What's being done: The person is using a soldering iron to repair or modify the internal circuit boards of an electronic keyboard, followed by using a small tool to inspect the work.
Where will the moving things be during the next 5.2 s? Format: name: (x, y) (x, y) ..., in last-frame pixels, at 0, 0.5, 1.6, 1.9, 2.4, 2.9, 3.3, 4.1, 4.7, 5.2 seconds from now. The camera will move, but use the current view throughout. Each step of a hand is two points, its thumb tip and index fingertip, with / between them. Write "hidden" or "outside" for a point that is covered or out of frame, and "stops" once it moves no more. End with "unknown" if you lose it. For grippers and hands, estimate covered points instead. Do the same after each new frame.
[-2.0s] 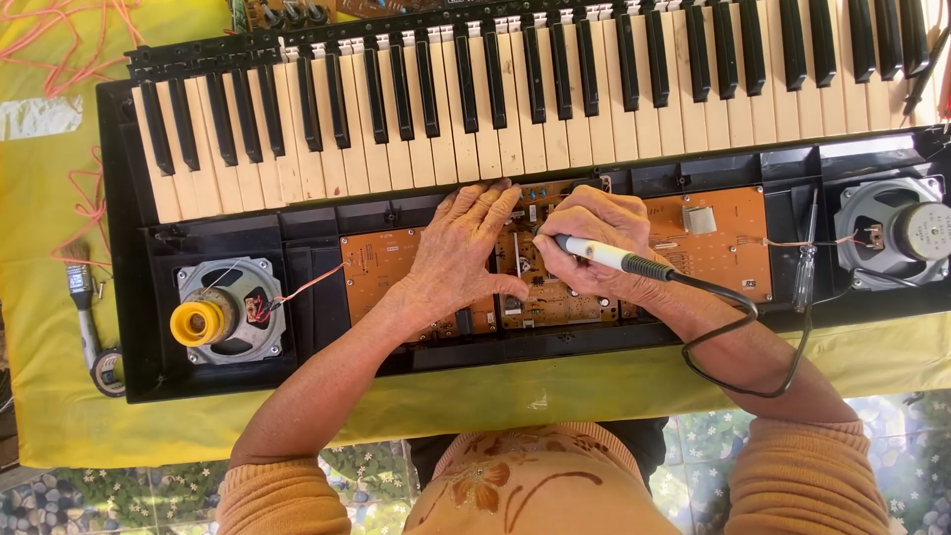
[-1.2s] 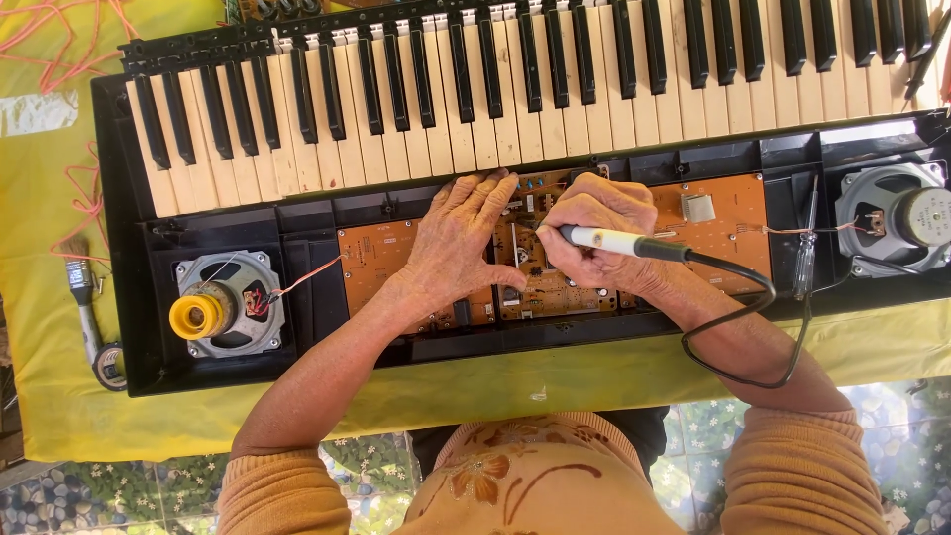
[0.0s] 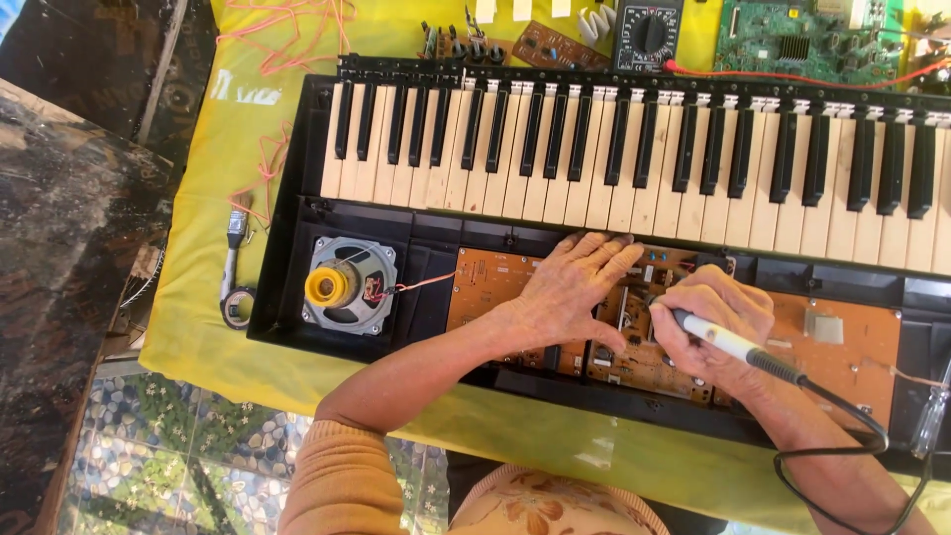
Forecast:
white and grey soldering iron: (719, 337) (711, 341) (720, 348) (717, 344) (755, 337) (736, 331) (745, 321) (795, 306) (904, 293) outside
left hand: (621, 359)/(636, 247) (624, 354)/(637, 245) (625, 353)/(636, 245) (624, 355)/(638, 248) (629, 358)/(642, 249) (629, 356)/(643, 251) (628, 356)/(642, 252) (624, 354)/(637, 255) (626, 350)/(640, 244) (653, 309)/(663, 246)
right hand: (656, 296)/(663, 305) (653, 302)/(656, 305) (654, 310)/(662, 318) (654, 308)/(661, 320) (689, 297)/(694, 309) (675, 298)/(683, 310) (689, 297)/(688, 303) (716, 278)/(718, 294) (805, 265)/(802, 270) (852, 298)/(857, 273)

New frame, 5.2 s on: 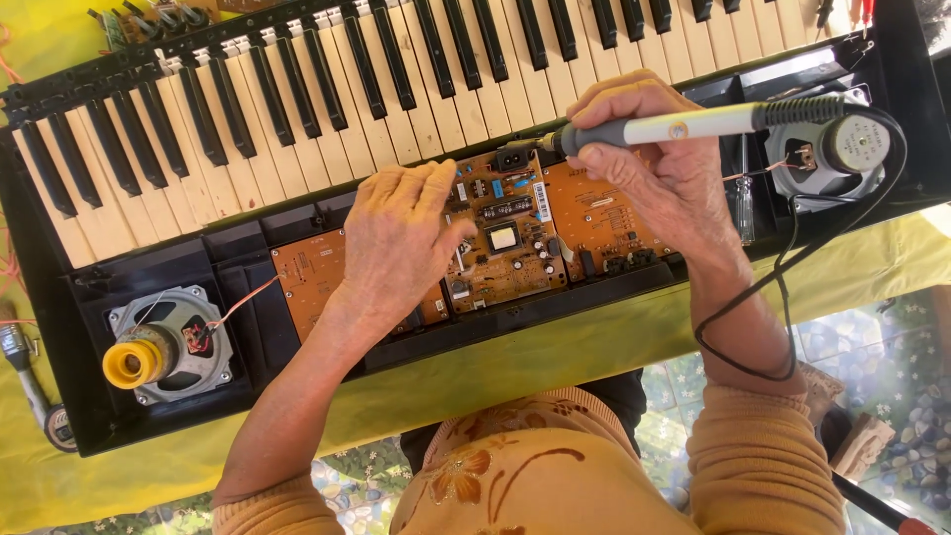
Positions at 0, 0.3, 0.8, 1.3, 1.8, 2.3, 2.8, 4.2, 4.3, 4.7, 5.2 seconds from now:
white and grey soldering iron: (676, 128) (702, 133) (698, 116) (950, 148) outside (923, 184) (884, 182) (937, 232) (923, 229) (824, 219) (753, 231)
left hand: (475, 228)/(449, 164) (483, 165)/(491, 154) (478, 160)/(486, 165) (492, 166)/(492, 163) (493, 164)/(491, 159) (474, 166)/(486, 169) (477, 179)/(485, 183) (480, 164)/(478, 167) (479, 168)/(482, 163) (496, 161)/(499, 155) (580, 301)/(557, 233)
right hand: (587, 150)/(585, 121) (603, 141)/(609, 127) (594, 120)/(613, 124) (907, 120)/(880, 111) (915, 145)/(895, 141) (882, 152)/(863, 149) (851, 158)/(828, 151) (910, 201)/(885, 185) (892, 200)/(873, 184) (762, 190)/(763, 178) (690, 202)/(692, 192)

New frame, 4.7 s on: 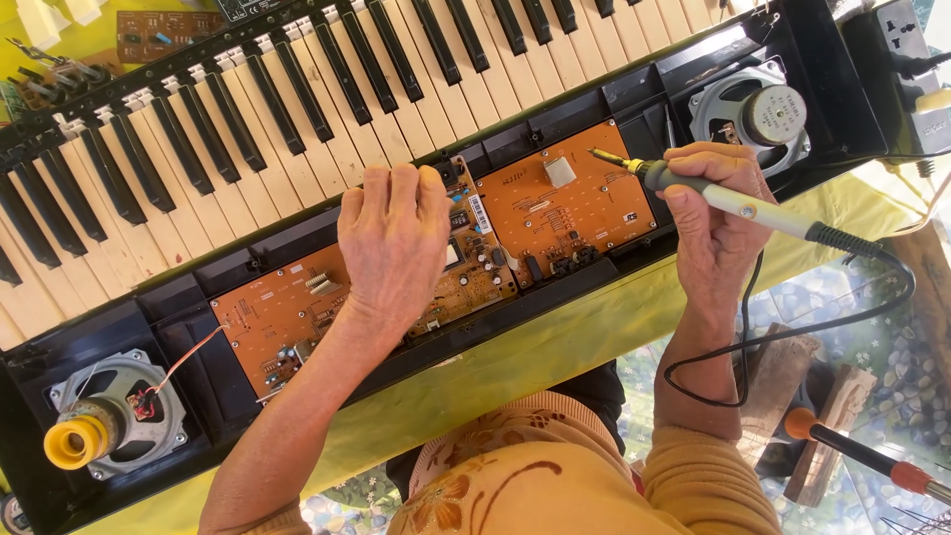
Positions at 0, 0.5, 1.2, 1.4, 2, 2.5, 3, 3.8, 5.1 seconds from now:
white and grey soldering iron: (737, 204) (674, 223) (622, 254) (627, 250) (658, 244) (673, 241) (695, 234) (726, 220) (703, 226)
left hand: (421, 183)/(421, 177) (531, 309)/(497, 244) (535, 305)/(497, 248) (534, 301)/(496, 246) (526, 295)/(495, 248) (520, 292)/(496, 250) (515, 291)/(496, 251) (555, 324)/(516, 245) (552, 320)/(507, 242)
right hand: (674, 183)/(677, 169) (610, 202)/(613, 191) (571, 221)/(588, 214) (581, 217)/(589, 212) (610, 209)/(617, 210) (639, 216)/(635, 215) (664, 202)/(650, 217) (657, 194)/(686, 191) (616, 196)/(645, 207)

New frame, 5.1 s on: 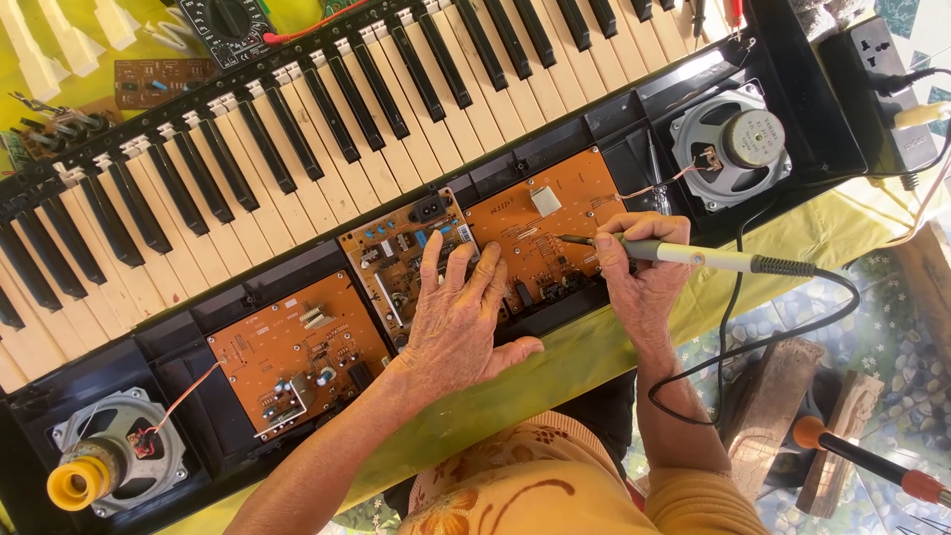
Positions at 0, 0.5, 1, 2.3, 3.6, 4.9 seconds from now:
white and grey soldering iron: (687, 254) (681, 254) (681, 257) (694, 258) (693, 255) (610, 292)
right hand: (602, 226)/(630, 236) (597, 226)/(627, 237) (600, 229)/(627, 239) (610, 231)/(637, 245) (611, 230)/(636, 244) (554, 254)/(578, 270)

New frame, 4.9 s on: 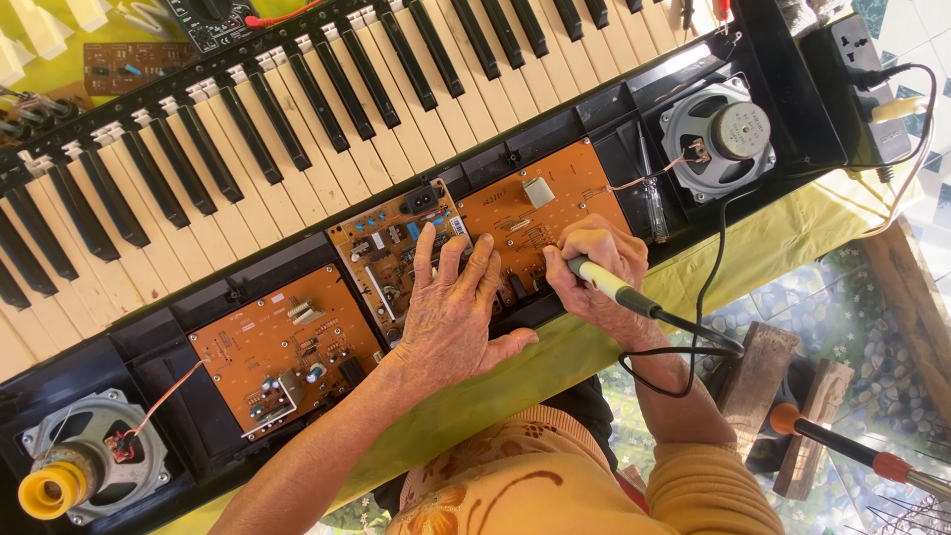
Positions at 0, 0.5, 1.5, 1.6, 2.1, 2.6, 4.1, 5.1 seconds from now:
white and grey soldering iron: (602, 279) (650, 248) (419, 199) (412, 192) (427, 199) (415, 238) (424, 233) (431, 211)
left hand: (537, 338)/(492, 264) (533, 347)/(476, 256) (458, 377)/(385, 319) (455, 375)/(383, 318) (454, 376)/(373, 320) (453, 377)/(378, 323) stops
right hand: (546, 243)/(569, 259) (549, 254)/(574, 237) (355, 245)/(358, 228) (349, 237)/(351, 221) (364, 243)/(370, 226) (358, 266)/(365, 252) (361, 249)/(384, 238) (379, 228)/(401, 220)

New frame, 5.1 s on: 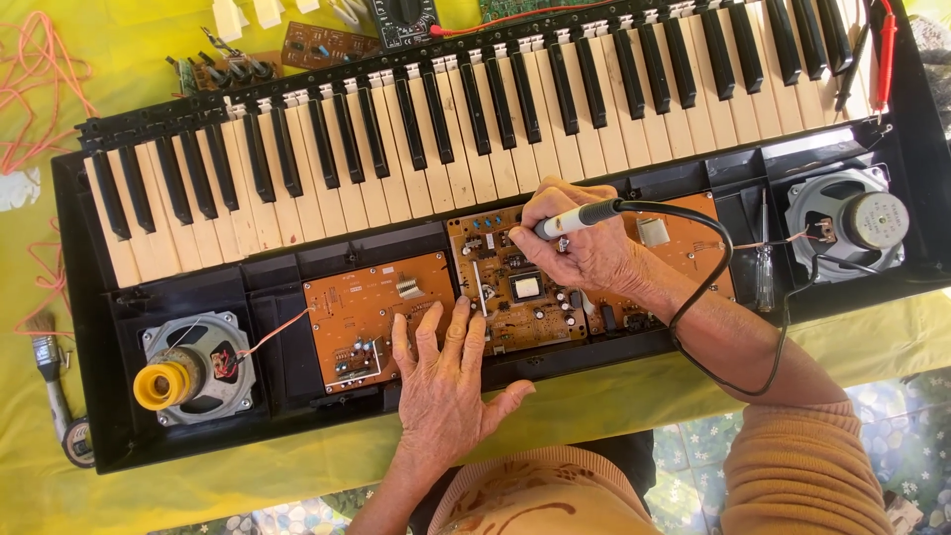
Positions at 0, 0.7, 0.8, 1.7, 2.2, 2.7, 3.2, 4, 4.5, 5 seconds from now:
white and grey soldering iron: (565, 223) (594, 207) (586, 210) (591, 209) (579, 204) (617, 195) (590, 212) (606, 199) (593, 203) (623, 188)
right hand: (512, 227)/(534, 224) (535, 211)/(549, 207) (531, 218)/(554, 220) (538, 213)/(563, 220) (533, 210)/(547, 200) (556, 194)/(576, 187) (541, 207)/(566, 212) (553, 206)/(579, 216) (544, 206)/(580, 190) (563, 193)/(622, 178)

